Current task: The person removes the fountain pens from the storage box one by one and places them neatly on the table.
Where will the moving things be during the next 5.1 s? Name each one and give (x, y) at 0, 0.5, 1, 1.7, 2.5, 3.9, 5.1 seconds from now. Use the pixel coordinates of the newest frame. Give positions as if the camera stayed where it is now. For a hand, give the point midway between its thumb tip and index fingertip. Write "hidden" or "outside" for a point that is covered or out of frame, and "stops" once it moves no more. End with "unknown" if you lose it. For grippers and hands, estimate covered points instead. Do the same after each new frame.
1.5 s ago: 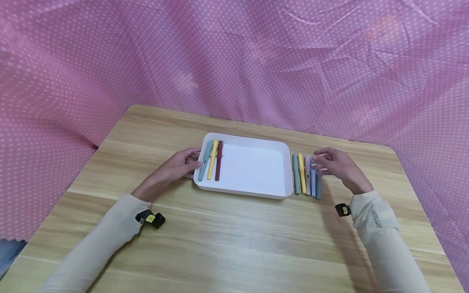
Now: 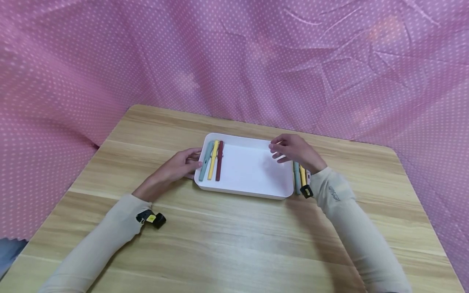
dark red fountain pen: (219, 161) (219, 161) (219, 161) (219, 161) (220, 161) (225, 161) (229, 152)
right hand: (267, 146) (254, 147) (240, 151) (226, 156) (218, 156) (220, 159) (224, 151)

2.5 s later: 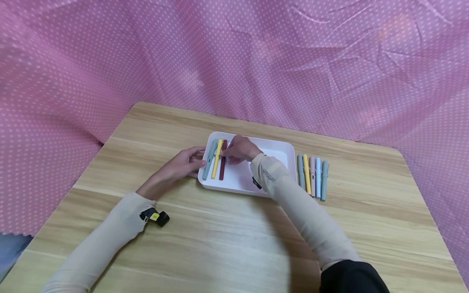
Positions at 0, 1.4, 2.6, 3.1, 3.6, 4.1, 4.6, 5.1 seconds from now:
dark red fountain pen: (224, 160) (228, 160) (233, 152) (246, 148) (264, 148) (287, 151) (304, 155) (320, 159)
right hand: (221, 155) (224, 158) (228, 150) (241, 145) (259, 144) (281, 146) (299, 149) (315, 154)

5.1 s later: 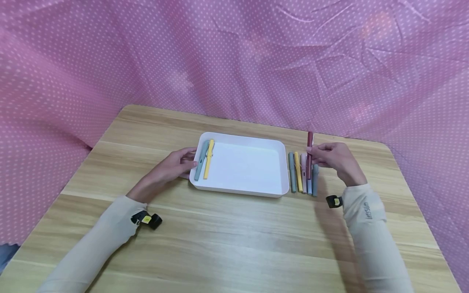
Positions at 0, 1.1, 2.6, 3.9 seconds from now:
dark red fountain pen: (309, 155) (328, 170) (320, 180) (315, 176)
right hand: (305, 151) (321, 167) (315, 177) (322, 175)

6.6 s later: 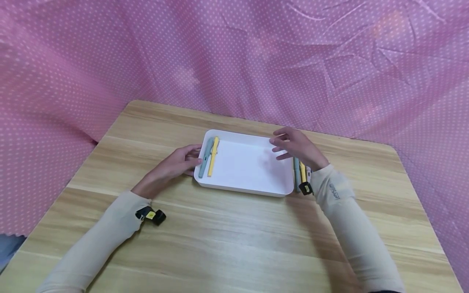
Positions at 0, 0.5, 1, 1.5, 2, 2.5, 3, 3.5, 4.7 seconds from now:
right hand: (269, 138) (251, 140) (232, 144) (220, 147) (216, 152) stops

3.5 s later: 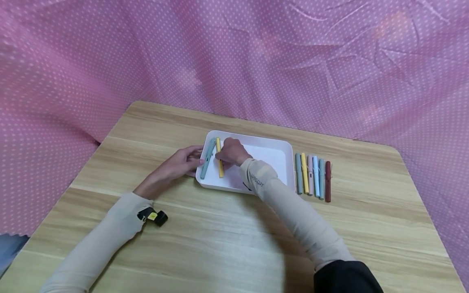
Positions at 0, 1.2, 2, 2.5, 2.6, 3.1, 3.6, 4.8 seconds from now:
yellow fountain pen: (220, 158) (224, 154) (239, 144) (258, 143) (261, 143) (277, 145) (288, 146) (326, 161)
right hand: (216, 157) (219, 155) (234, 144) (252, 142) (255, 142) (271, 142) (281, 145) (318, 158)

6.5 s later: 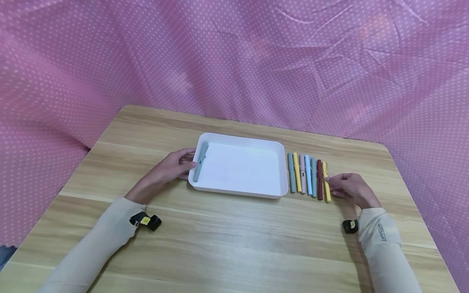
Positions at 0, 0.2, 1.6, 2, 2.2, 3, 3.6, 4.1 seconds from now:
right hand: (322, 181) (322, 181) (308, 154) (284, 148) (265, 145) (229, 146) (210, 153) (203, 155)

